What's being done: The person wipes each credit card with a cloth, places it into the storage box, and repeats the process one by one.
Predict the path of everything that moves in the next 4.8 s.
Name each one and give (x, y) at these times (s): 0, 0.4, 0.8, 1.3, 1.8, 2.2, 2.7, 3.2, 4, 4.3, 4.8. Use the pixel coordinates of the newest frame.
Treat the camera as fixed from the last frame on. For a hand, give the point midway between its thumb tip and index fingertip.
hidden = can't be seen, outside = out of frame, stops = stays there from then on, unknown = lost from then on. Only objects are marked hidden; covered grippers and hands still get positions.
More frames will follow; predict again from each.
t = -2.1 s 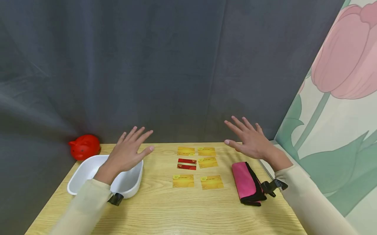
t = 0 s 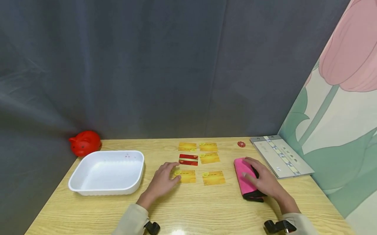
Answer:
pink cloth with black trim: (246, 178) (246, 178) (245, 178) (246, 177) (245, 178) (247, 176) (238, 168) (216, 166) (198, 172) (201, 169) (214, 161)
yellow credit card: (186, 176) (186, 176) (186, 176) (185, 176) (185, 175) (186, 170) (185, 161) (187, 158) (182, 158) (185, 158) (189, 158)
left hand: (184, 170) (185, 173) (185, 175) (184, 177) (184, 174) (185, 168) (183, 159) (186, 157) stops
right hand: (246, 167) (245, 168) (244, 169) (244, 169) (244, 170) (246, 166) (236, 159) (215, 157) (195, 165) (199, 161) (214, 152)

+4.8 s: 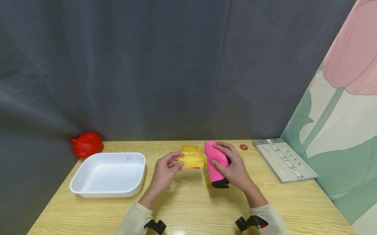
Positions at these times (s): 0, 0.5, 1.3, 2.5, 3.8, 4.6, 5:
pink cloth with black trim: (217, 164) (219, 162) (220, 162) (219, 163) (202, 175) (226, 160) (230, 159)
yellow credit card: (191, 161) (190, 159) (190, 158) (188, 156) (186, 163) (183, 154) (155, 146)
left hand: (188, 159) (187, 159) (187, 160) (184, 158) (191, 160) (178, 152) (151, 145)
right hand: (216, 155) (219, 153) (220, 152) (219, 153) (200, 166) (227, 150) (230, 149)

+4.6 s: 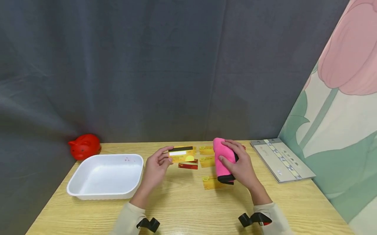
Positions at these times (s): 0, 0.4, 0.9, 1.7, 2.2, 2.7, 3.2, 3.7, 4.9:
pink cloth with black trim: (224, 160) (227, 159) (228, 158) (228, 160) (227, 161) (228, 160) (228, 161) (229, 160) (241, 157)
yellow credit card: (181, 155) (153, 147) (127, 157) (127, 171) (129, 171) (127, 168) (127, 168) (125, 168) hidden
left hand: (176, 153) (149, 146) (120, 151) (124, 165) (126, 167) (124, 164) (123, 164) (120, 164) (161, 157)
right hand: (225, 151) (228, 149) (229, 149) (228, 151) (228, 151) (229, 151) (229, 151) (230, 150) (242, 146)

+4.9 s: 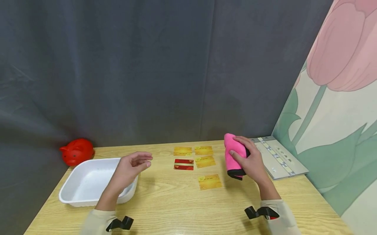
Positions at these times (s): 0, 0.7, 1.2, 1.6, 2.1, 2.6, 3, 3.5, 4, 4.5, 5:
pink cloth with black trim: (236, 155) (240, 154) (240, 154) (240, 154) (239, 155) (239, 155) (238, 155) (234, 156) (219, 162) (205, 170) (197, 177)
yellow credit card: (210, 181) (210, 181) (210, 181) (210, 182) (209, 181) (209, 179) (201, 171) (189, 160) (186, 159) (186, 161) (181, 164)
left hand: (156, 159) (202, 173) (208, 182) (207, 184) (206, 183) (206, 181) (198, 168) (187, 161) (183, 159) (186, 161) (187, 160)
right hand: (236, 145) (240, 143) (241, 144) (240, 144) (240, 144) (240, 145) (239, 145) (234, 145) (218, 153) (203, 162) (194, 169)

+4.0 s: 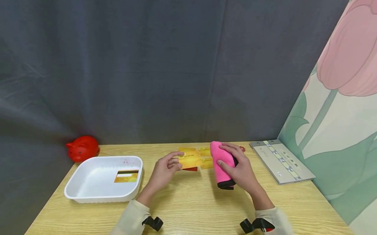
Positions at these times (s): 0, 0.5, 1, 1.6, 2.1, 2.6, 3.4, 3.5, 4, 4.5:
pink cloth with black trim: (223, 164) (209, 172) (201, 179) (209, 172) (222, 164) stops
right hand: (223, 155) (208, 164) (198, 171) (209, 163) (222, 155) (225, 152) stops

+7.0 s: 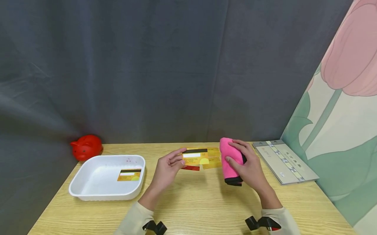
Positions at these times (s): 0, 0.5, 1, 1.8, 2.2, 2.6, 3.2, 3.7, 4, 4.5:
yellow credit card: (196, 157) (176, 152) (143, 155) (128, 170) (129, 174) (131, 173) (130, 170) (130, 169) (130, 178) (130, 178)
left hand: (190, 155) (170, 149) (136, 152) (123, 163) (128, 167) (128, 169) (126, 167) (124, 165) (124, 165) (150, 156)

